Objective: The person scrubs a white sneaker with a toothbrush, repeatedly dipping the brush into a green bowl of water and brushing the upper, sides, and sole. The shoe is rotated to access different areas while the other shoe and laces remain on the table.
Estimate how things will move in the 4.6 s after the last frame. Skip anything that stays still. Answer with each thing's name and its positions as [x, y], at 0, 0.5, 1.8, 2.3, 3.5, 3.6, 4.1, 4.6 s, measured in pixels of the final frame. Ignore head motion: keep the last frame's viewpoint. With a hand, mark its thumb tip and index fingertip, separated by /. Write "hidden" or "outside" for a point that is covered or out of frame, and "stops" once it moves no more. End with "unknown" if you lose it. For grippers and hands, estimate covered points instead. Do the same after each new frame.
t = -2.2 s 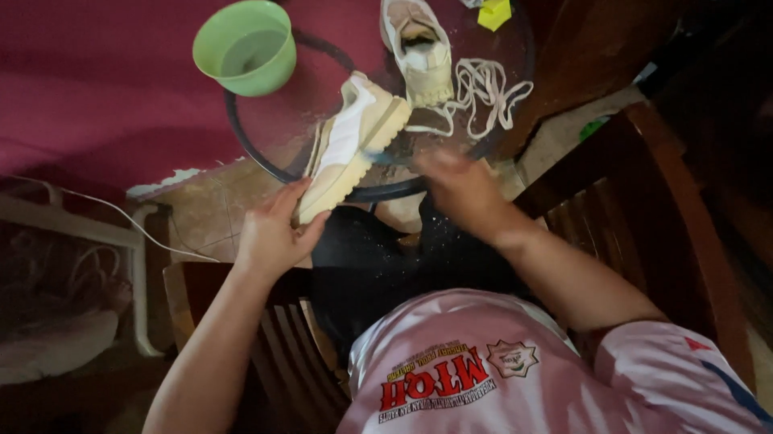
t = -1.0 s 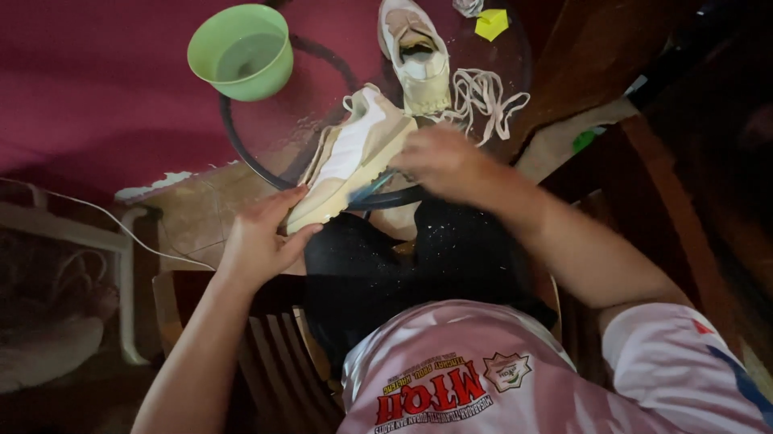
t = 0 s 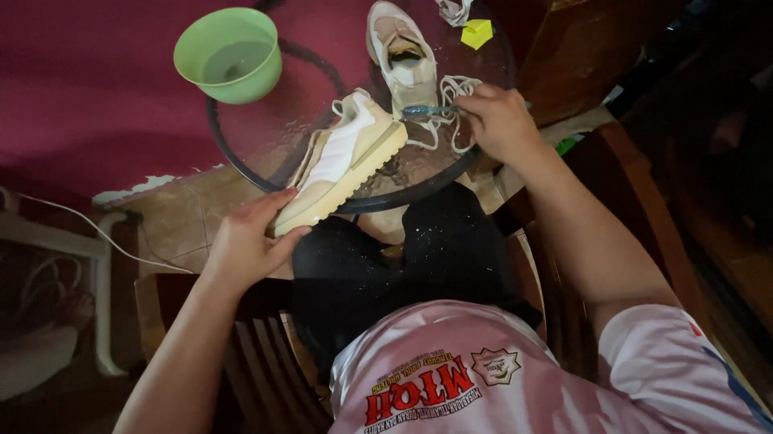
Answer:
blue toothbrush: [440, 111] [429, 137] [411, 149] [372, 177] [369, 197] [395, 171] [397, 167] [346, 205]
right hand: [467, 111]/[451, 105] [450, 138]/[438, 132] [437, 147]/[420, 142] [411, 170]/[382, 166] [394, 187]/[382, 186] [429, 174]/[411, 166] [427, 164]/[406, 155] [378, 195]/[356, 191]

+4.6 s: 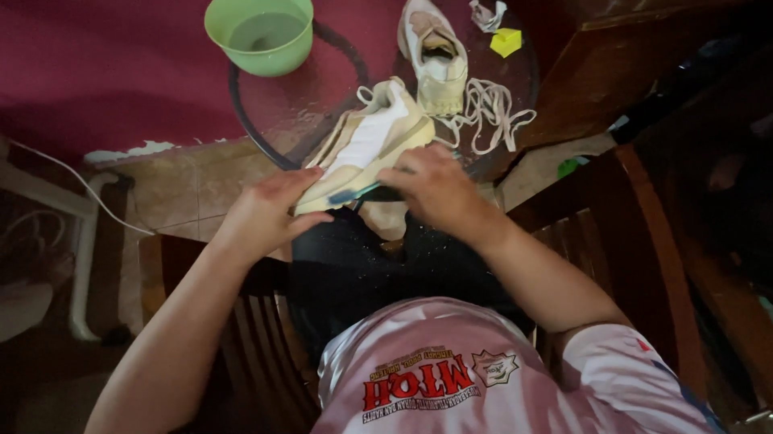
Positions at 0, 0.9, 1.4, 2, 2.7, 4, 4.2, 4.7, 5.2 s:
blue toothbrush: [366, 190] [415, 166] [351, 205] [416, 163] [429, 158] [379, 196] [410, 168] [356, 204] [431, 155]
right hand: [398, 185]/[377, 178] [441, 160]/[428, 155] [388, 199]/[367, 192] [449, 172]/[435, 164] [446, 174]/[441, 171] [411, 197]/[394, 189] [439, 185]/[429, 174] [383, 205]/[379, 201] [456, 165]/[440, 154]

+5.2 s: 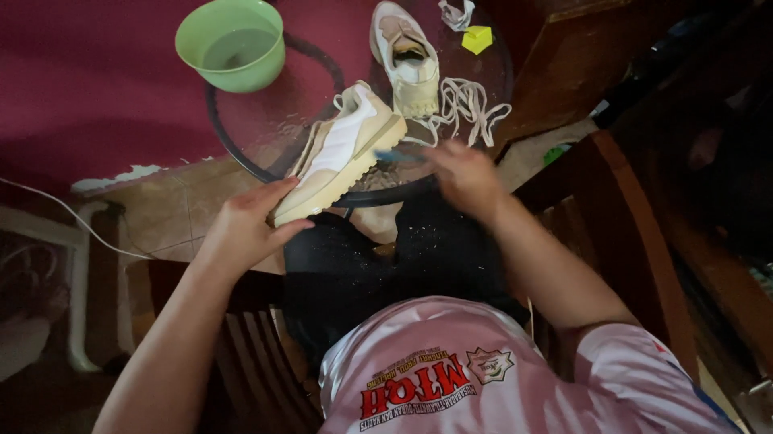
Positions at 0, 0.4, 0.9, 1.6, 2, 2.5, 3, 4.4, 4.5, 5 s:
blue toothbrush: [409, 158] [340, 223] [433, 129] [446, 106] [402, 154] [360, 195] [378, 170] [427, 125] [414, 135] [434, 116]
right hand: [435, 165]/[418, 155] [370, 231]/[360, 222] [453, 145]/[445, 135] [472, 112]/[454, 104] [436, 164]/[419, 156] [395, 188]/[374, 178] [407, 163]/[385, 163] [459, 121]/[440, 117] [439, 129]/[425, 127] [465, 111]/[450, 111]

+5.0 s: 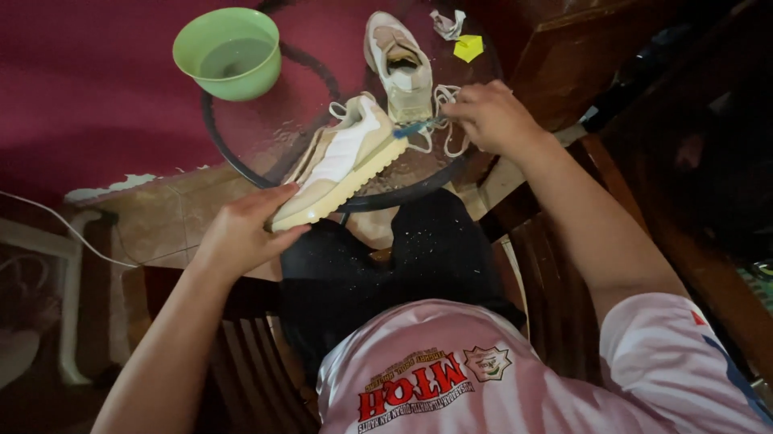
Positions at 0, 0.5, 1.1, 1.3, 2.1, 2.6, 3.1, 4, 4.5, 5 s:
white and beige sneaker: [339, 160] [342, 161] [339, 162] [335, 162] [352, 166] [356, 165] [362, 163] [357, 159] [346, 157] [358, 157]
blue toothbrush: [429, 123] [415, 139] [421, 139] [379, 179] [365, 204] [396, 195] [393, 185] [405, 126] [391, 150] [420, 146]
left hand: [303, 228]/[297, 190] [306, 230]/[300, 189] [306, 229]/[298, 190] [308, 227]/[286, 179] [331, 237]/[298, 210] [327, 230]/[298, 207] [328, 231]/[299, 205] [306, 221]/[300, 191] [314, 214]/[297, 182] [320, 214]/[305, 174]
right hand: [458, 118]/[444, 118] [446, 131]/[426, 125] [443, 152]/[437, 144] [405, 185]/[392, 175] [401, 201]/[384, 198] [428, 198]/[415, 195] [417, 190]/[411, 187] [437, 120]/[418, 116] [407, 154]/[408, 153] [450, 130]/[428, 129]

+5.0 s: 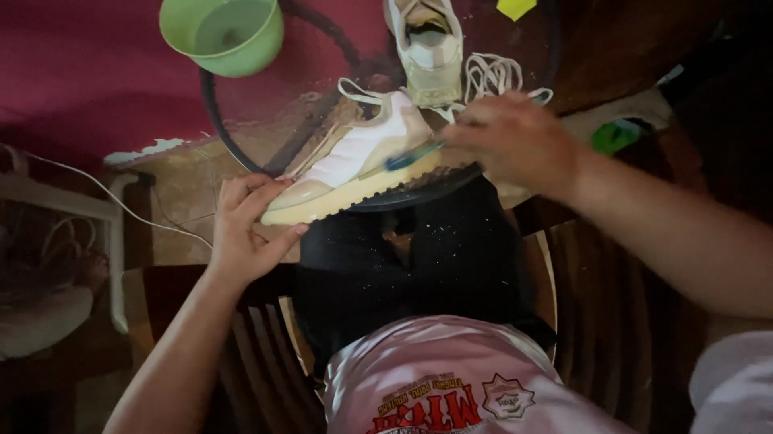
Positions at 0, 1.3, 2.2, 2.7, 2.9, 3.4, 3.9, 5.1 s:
blue toothbrush: [429, 148] [422, 164] [416, 168] [427, 145] [442, 122] [432, 146] [431, 144] [448, 112]
left hand: [310, 225]/[290, 181] [320, 228]/[303, 191] [317, 225]/[303, 193] [315, 223]/[299, 192] [310, 223]/[296, 191] stops
right hand: [468, 129]/[440, 126] [449, 150]/[438, 155] [449, 154]/[428, 148] [472, 129]/[433, 125] [488, 118]/[462, 112] [477, 135]/[459, 134] [461, 139]/[449, 129] [482, 105]/[462, 102]

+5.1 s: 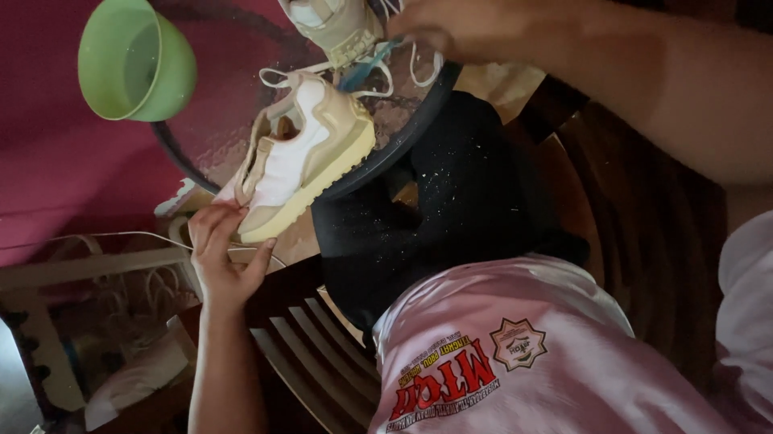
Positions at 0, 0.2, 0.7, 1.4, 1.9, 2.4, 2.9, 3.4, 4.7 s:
white and beige sneaker: [298, 154] [299, 154] [298, 158] [286, 165] [271, 189] [274, 170] [264, 183] [258, 213] [272, 205]
blue toothbrush: [378, 57] [375, 79] [374, 61] [381, 116] [385, 27] [328, 133] [309, 147] [213, 182] [352, 193]
left hand: [274, 236]/[246, 214] [274, 234]/[247, 213] [272, 237]/[245, 217] [271, 241]/[242, 215] [274, 246]/[249, 230] [268, 219]/[250, 203] [299, 228]/[272, 205] [296, 221]/[276, 187] [294, 217]/[296, 211]
right hand: [410, 32]/[391, 37] [385, 43]/[392, 65] [422, 38]/[387, 41] [434, 82]/[389, 86] [407, 36]/[385, 17] [345, 125]/[325, 112] [333, 149]/[309, 127] [269, 202]/[251, 190] [386, 161]/[359, 172]

